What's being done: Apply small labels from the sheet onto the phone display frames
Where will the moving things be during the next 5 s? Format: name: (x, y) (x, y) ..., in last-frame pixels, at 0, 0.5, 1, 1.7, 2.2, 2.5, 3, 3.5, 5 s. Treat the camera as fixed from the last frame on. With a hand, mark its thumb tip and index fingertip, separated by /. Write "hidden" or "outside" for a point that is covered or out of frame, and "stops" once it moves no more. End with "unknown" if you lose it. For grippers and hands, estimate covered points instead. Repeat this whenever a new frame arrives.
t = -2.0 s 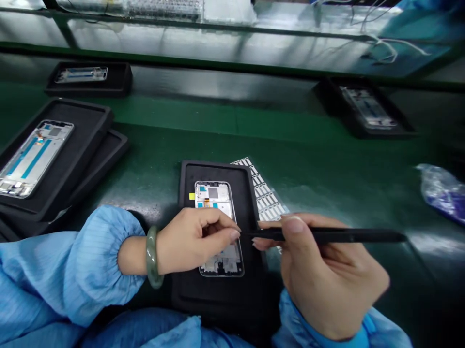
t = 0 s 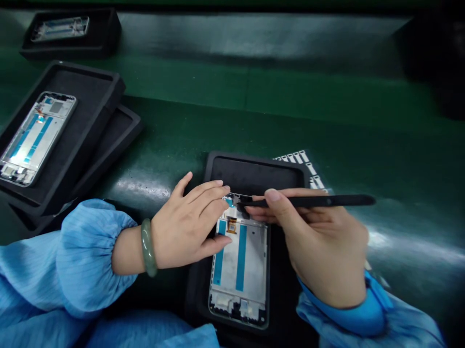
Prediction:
black tweezers: (307, 201) (308, 201) (309, 201) (313, 195) (314, 197) (316, 198) (311, 199) (307, 198) (307, 201)
right hand: (263, 191)/(267, 195) (263, 191)/(267, 195) (262, 190)/(266, 195) (269, 184)/(274, 183) (265, 189)/(272, 187) (264, 191)/(272, 187) (260, 193)/(266, 191) (255, 194)/(262, 190) (258, 191)/(265, 187)

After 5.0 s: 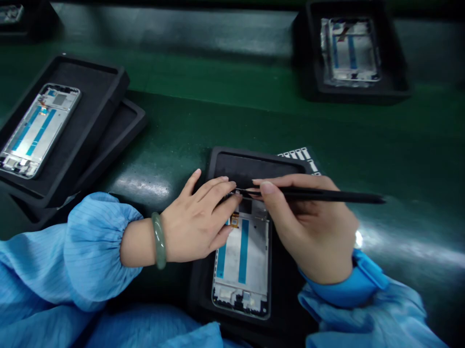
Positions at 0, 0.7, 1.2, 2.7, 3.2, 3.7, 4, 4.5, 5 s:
black tweezers: (311, 194) (300, 189) (305, 188) (311, 192) (314, 193) (307, 193) (363, 208) (328, 253) (329, 238)
black tray with phone frame: (251, 246) (251, 246) (251, 246) (251, 246) (251, 246) (251, 246) (251, 246) (256, 258) (264, 262)
left hand: (233, 224)/(240, 197) (233, 223)/(240, 196) (234, 224)/(240, 197) (230, 224)/(240, 199) (232, 224)/(241, 199) (232, 225)/(240, 199) (230, 224)/(240, 199) (226, 182)/(232, 168) (225, 209)/(233, 203)
right hand: (263, 185)/(269, 182) (253, 184)/(259, 181) (258, 183)/(262, 181) (261, 187)/(264, 179) (263, 186)/(266, 182) (260, 185)/(263, 183) (289, 189)/(293, 184) (344, 261)/(292, 232) (338, 263)/(291, 236)

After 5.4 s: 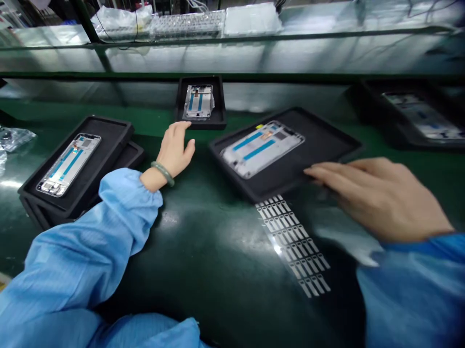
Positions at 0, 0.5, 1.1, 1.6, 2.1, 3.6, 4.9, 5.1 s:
black tweezers: (354, 216) (458, 171) outside (439, 318) outside (257, 199) stops
black tray with phone frame: (282, 151) (314, 122) stops
black tray with phone frame: (201, 102) (193, 108) (211, 251) (215, 242) stops
small gray label: hidden hidden hidden hidden (336, 294) (211, 211) (210, 206) (210, 206)
left hand: (191, 141)/(191, 124) (201, 131)/(200, 128) (220, 336)/(212, 339) outside/(347, 322) (355, 310)/(336, 296) (208, 239)/(207, 216) (208, 232)/(213, 214) (207, 231)/(213, 213)
right hand: (323, 180)/(304, 170) (374, 166)/(374, 167) (389, 306)/(391, 298) (365, 284)/(366, 269) (409, 289)/(391, 260) (224, 194)/(227, 195) (225, 195)/(230, 186) (224, 195)/(226, 190)

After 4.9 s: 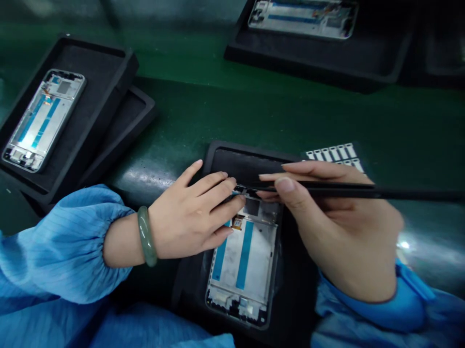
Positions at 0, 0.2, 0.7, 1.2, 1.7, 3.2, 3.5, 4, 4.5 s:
black tweezers: (349, 191) (341, 191) (341, 193) (348, 203) (343, 202) (351, 202) (342, 200) (341, 199) (340, 193)
right hand: (272, 180)/(281, 165) (270, 180)/(272, 169) (268, 182)/(270, 174) (267, 186)/(266, 181) (267, 185)/(266, 180) (269, 185)/(272, 175) (265, 183)/(265, 179) (265, 183)/(265, 177) (263, 180)/(265, 171)

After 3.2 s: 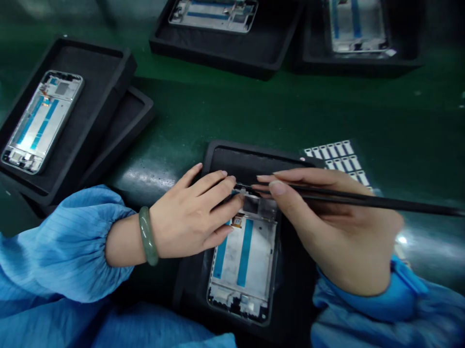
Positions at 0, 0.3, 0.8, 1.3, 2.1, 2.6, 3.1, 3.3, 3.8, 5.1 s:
black tweezers: (349, 199) (339, 197) (338, 197) (338, 190) (336, 197) (350, 189) (353, 195) (352, 197) (349, 211) (337, 212)
left hand: (232, 222)/(242, 197) (232, 224)/(242, 199) (232, 222)/(242, 199) (233, 222)/(241, 199) (235, 225)/(241, 200) (235, 225)/(242, 199) stops
right hand: (268, 184)/(270, 174) (264, 181)/(263, 178) (264, 181)/(264, 176) (262, 179)/(264, 169) (261, 181)/(257, 173) (275, 179)/(283, 165) (269, 183)/(276, 171) (268, 185)/(273, 172) (265, 189)/(264, 180) (261, 195)/(258, 185)

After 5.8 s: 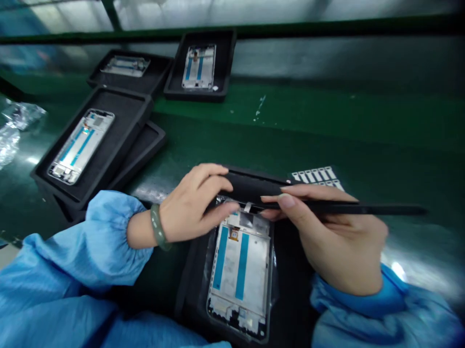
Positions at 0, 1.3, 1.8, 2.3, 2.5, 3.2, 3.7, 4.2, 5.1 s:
black tweezers: (338, 208) outside (371, 212) (317, 191) (313, 189) (305, 192) (302, 195) (301, 192) (300, 197)
black tray with phone frame: (201, 66) (241, 225) (234, 260) (244, 255) stops
small gray label: (248, 207) (323, 220) (252, 217) (232, 202) stops
left hand: (235, 201)/(230, 187) (269, 319)/(260, 298) outside/(263, 337) (205, 207)/(212, 203) (211, 210)/(215, 202) (221, 218)/(220, 210) (220, 213)/(232, 206) stops
right hand: (275, 194)/(280, 190) (404, 204)/(406, 187) (287, 198)/(285, 190) (258, 184)/(258, 179) (255, 185)/(257, 181) (250, 187)/(250, 184) (247, 190)/(248, 188) (251, 186)/(253, 177) (250, 188)/(252, 186)

